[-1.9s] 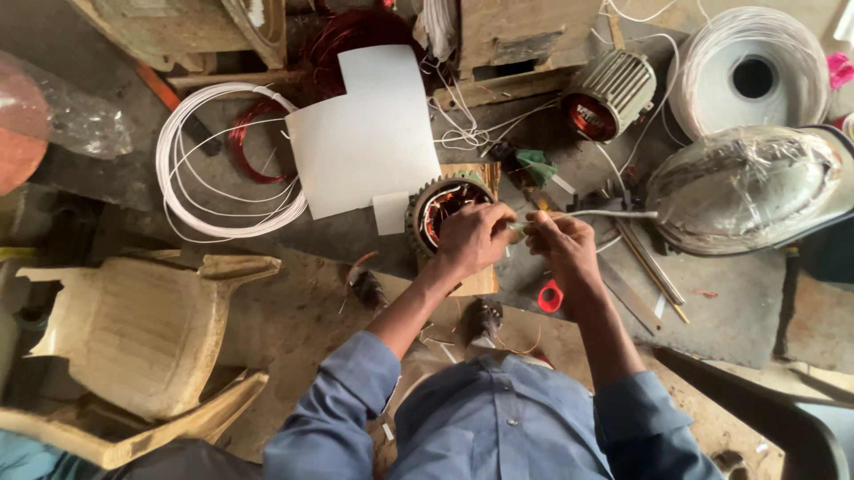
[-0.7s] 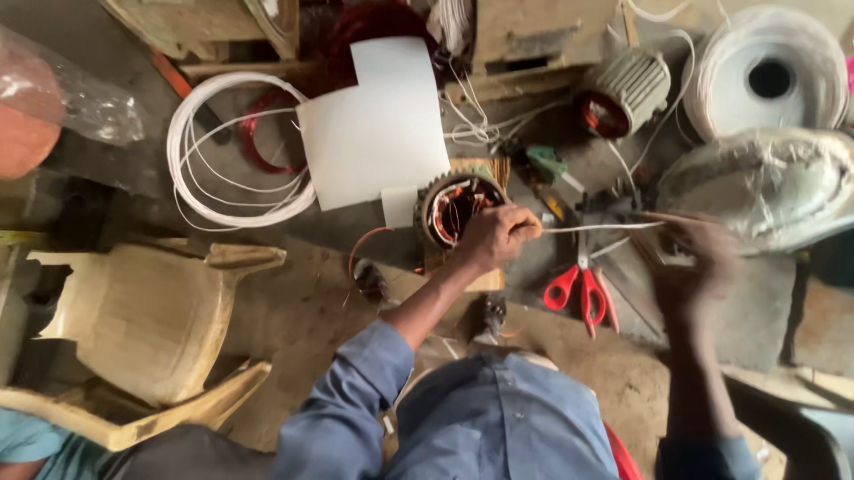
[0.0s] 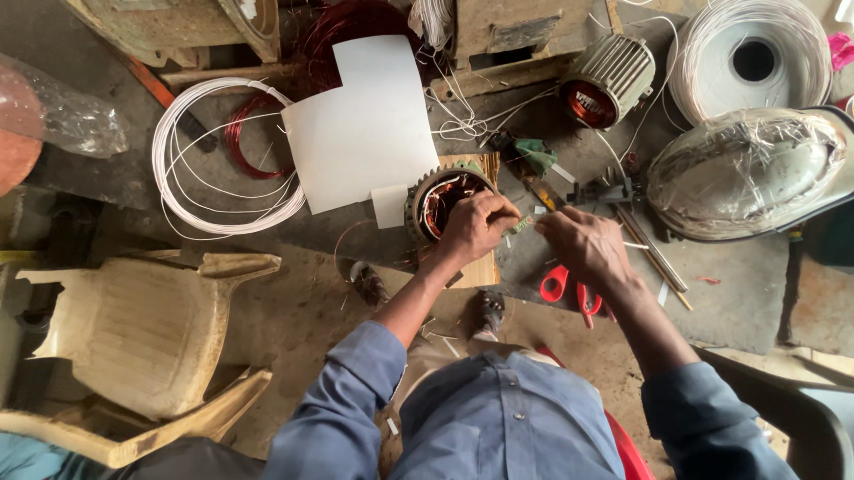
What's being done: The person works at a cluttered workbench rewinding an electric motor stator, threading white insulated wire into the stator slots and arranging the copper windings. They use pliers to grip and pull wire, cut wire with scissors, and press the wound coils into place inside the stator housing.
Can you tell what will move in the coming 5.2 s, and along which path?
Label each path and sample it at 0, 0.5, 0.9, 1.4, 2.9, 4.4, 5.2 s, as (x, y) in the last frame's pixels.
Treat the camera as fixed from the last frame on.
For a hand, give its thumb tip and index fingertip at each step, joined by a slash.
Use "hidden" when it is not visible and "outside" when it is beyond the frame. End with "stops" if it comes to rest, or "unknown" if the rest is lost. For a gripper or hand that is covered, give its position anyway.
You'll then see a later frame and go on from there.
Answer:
white insulation sleeve: (531, 221) (524, 221) (521, 215) (516, 214) (497, 247) (527, 260) (527, 260)
left hand: (517, 218)/(516, 213) (517, 219)/(516, 212) (508, 217)/(511, 209) (500, 213)/(506, 209) (513, 287)/(524, 275) (460, 335)/(461, 327) (421, 174)/(425, 166)
right hand: (542, 230)/(542, 225) (524, 225)/(532, 226) (523, 222)/(527, 217) (524, 222)/(516, 219) (580, 334)/(566, 323) (595, 227)/(592, 233) (570, 308)/(597, 291)

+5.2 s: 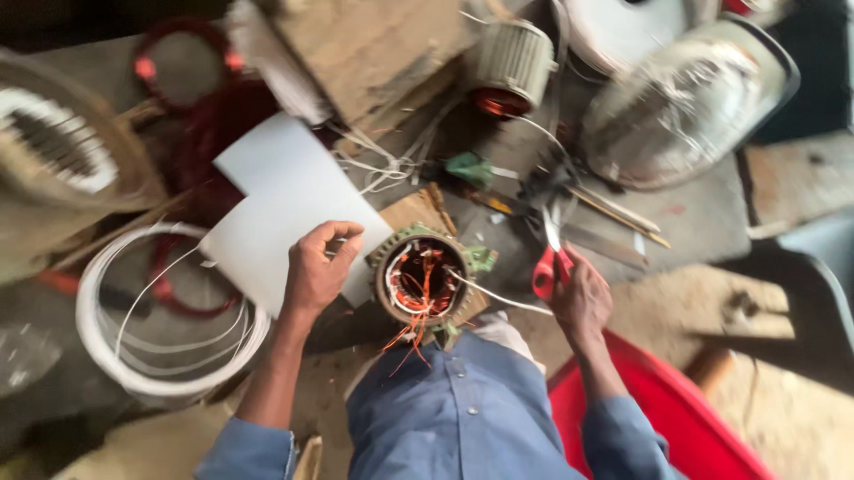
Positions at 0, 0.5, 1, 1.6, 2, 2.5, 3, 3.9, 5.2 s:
white insulation sleeve: (562, 216) (562, 216) (562, 216) (556, 215) (519, 201) (513, 204) (520, 196) (545, 179) (608, 179)
left hand: (359, 238)/(359, 228) (434, 217)/(435, 205) (337, 265)/(331, 252) (317, 306)/(311, 295) (390, 250)/(390, 234) (419, 251)/(422, 236) (415, 244)/(429, 236) (476, 207)/(469, 196) (512, 188)/(506, 166)
right hand: (553, 277)/(571, 251) (535, 301)/(534, 285) (518, 273)/(520, 265) (554, 202)/(556, 207) (485, 220)/(485, 224) (475, 220)/(475, 227) (464, 208)/(460, 207) (490, 193)/(484, 192) (530, 286)/(527, 254)

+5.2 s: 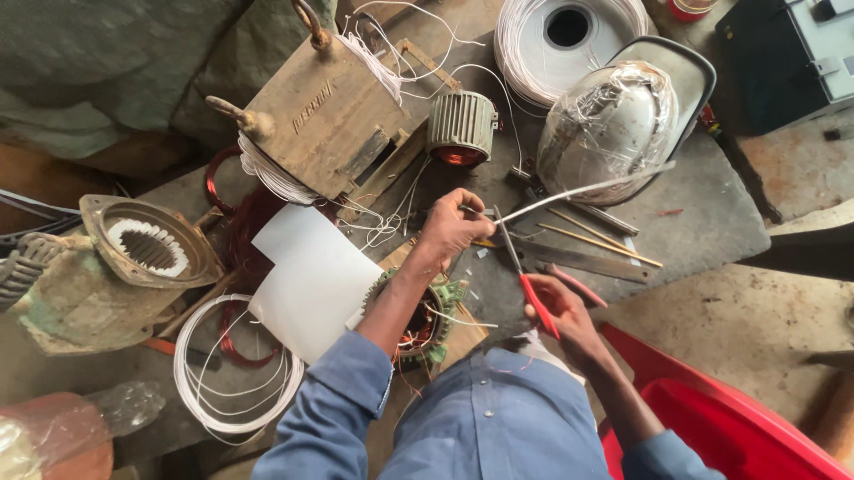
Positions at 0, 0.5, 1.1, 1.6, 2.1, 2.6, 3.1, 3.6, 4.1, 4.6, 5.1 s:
red-handled scissors: (526, 283) (523, 275) (576, 266) stops
white insulation sleeve: (534, 207) (480, 212) (450, 239) (558, 224) (553, 204) (504, 194) (497, 195) (489, 209) (498, 208) (495, 207) (492, 197)
left hand: (490, 226)/(483, 207) (468, 215)/(469, 202) (440, 207)/(437, 190) (423, 282)/(416, 280) (438, 258)/(431, 260) (444, 253)/(434, 253) (442, 248)/(433, 252) (440, 248)/(433, 251) (446, 250)/(435, 252) (446, 247)/(433, 252) (450, 249)/(440, 247)
right hand: (527, 314)/(525, 284) (532, 306)/(538, 280) (454, 268)/(451, 263) (534, 265)/(524, 263) (513, 248)/(505, 240) (462, 235)/(457, 222) (461, 234)/(455, 224) (460, 238)/(455, 225) (462, 237)/(457, 225) (461, 238)/(456, 226) (460, 242)/(465, 238)

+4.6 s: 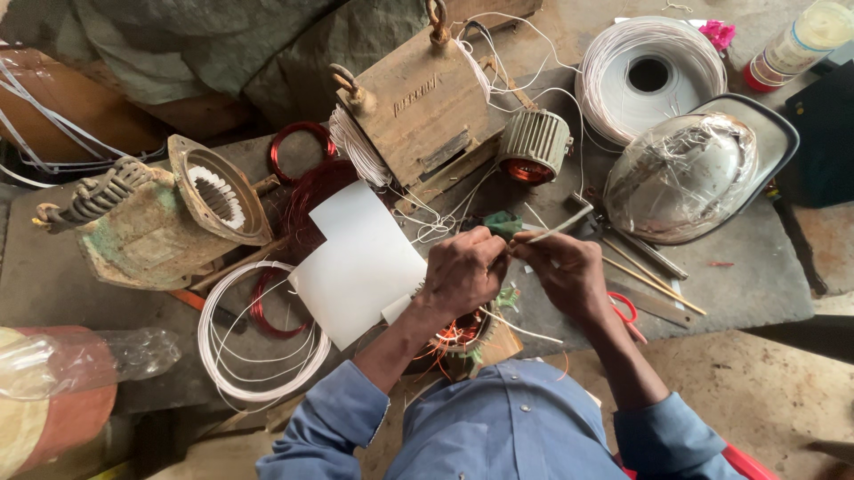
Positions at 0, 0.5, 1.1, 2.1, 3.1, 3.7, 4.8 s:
white insulation sleeve: (562, 225) (557, 218) (571, 223) (509, 241) (510, 242) (507, 253) (493, 264)
left hand: (508, 254)/(495, 256) (509, 258)/(499, 254) (491, 278)/(483, 277) (470, 275)/(467, 276) (476, 272)/(472, 276) (468, 278)/(468, 280) (492, 272)/(492, 269)
right hand: (522, 249)/(519, 237) (516, 254)/(520, 251) (527, 256)/(530, 258) (494, 273)/(499, 274) (490, 273)/(495, 278) (480, 279)/(484, 285) (532, 233)/(542, 245)

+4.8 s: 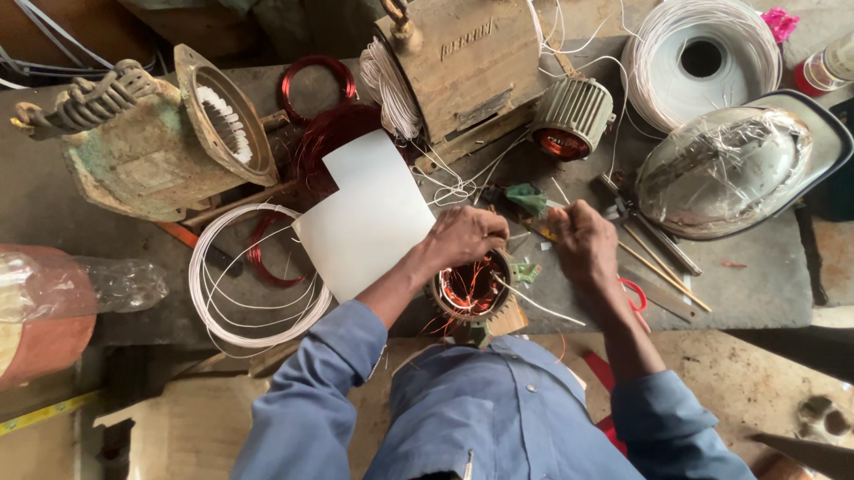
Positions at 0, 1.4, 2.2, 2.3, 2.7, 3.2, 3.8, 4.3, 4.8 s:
white insulation sleeve: (523, 235) (511, 248) (509, 258) stops
left hand: (503, 243)/(503, 240) (474, 246)/(472, 246) (359, 298)/(356, 292) (354, 324)/(349, 315) (409, 424)/(401, 409) (415, 378)/(384, 347) (400, 348)/(394, 324) (463, 280)/(452, 253) (438, 310)/(434, 312)
right hand: (555, 208)/(562, 222) (595, 227)/(586, 244) (641, 327)/(637, 323) (594, 341)/(597, 325) (522, 254)/(513, 241) (500, 307)/(484, 267) (612, 161)/(604, 165) (610, 281)/(592, 274) (561, 357)/(558, 361)

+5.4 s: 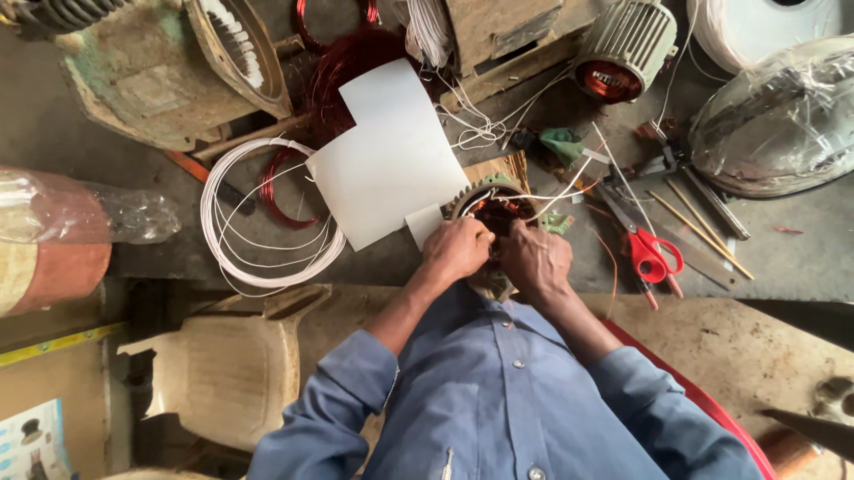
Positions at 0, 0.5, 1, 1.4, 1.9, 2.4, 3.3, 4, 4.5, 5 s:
left hand: (490, 234)/(488, 233) (492, 228)/(483, 224) (478, 235)/(473, 244) (481, 227)/(483, 203) (456, 189)/(453, 191) (374, 167)/(368, 167) (406, 292)/(407, 277) (466, 249)/(467, 242) (505, 265)/(512, 263) (454, 294)/(466, 291)
right hand: (505, 239)/(520, 241) (509, 242)/(512, 240) (509, 239)/(511, 237) (587, 259)/(586, 258) (562, 288)/(556, 285) (542, 202)/(545, 180) (605, 336)/(594, 324) (472, 292)/(485, 270) (462, 322)/(454, 293) (490, 289)/(488, 264)

